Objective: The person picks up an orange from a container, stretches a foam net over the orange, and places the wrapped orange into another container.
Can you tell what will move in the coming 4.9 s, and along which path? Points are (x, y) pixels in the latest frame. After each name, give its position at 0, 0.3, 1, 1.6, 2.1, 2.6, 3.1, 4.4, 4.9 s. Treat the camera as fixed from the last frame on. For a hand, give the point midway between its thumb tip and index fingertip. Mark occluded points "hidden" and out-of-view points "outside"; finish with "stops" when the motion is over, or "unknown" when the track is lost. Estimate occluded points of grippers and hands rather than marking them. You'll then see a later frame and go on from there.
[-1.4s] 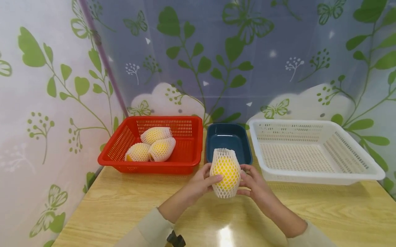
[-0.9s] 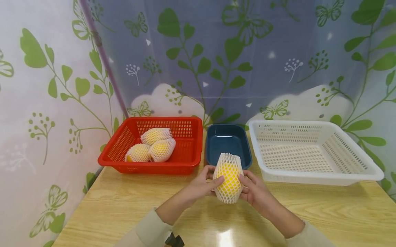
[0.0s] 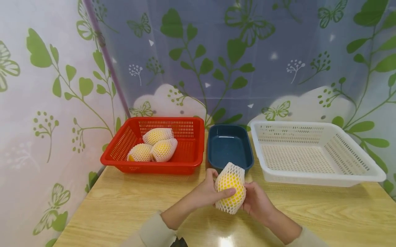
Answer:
orange in white foam net: (230, 189) (230, 188) (222, 192) (223, 191) (217, 178) (182, 147) (164, 134) (188, 147) (188, 149)
left hand: (225, 180) (222, 179) (214, 179) (216, 179) (210, 164) (181, 139) (168, 128) (188, 147) (189, 147)
right hand: (236, 182) (234, 178) (228, 181) (230, 179) (233, 164) (213, 155) (193, 155) stops

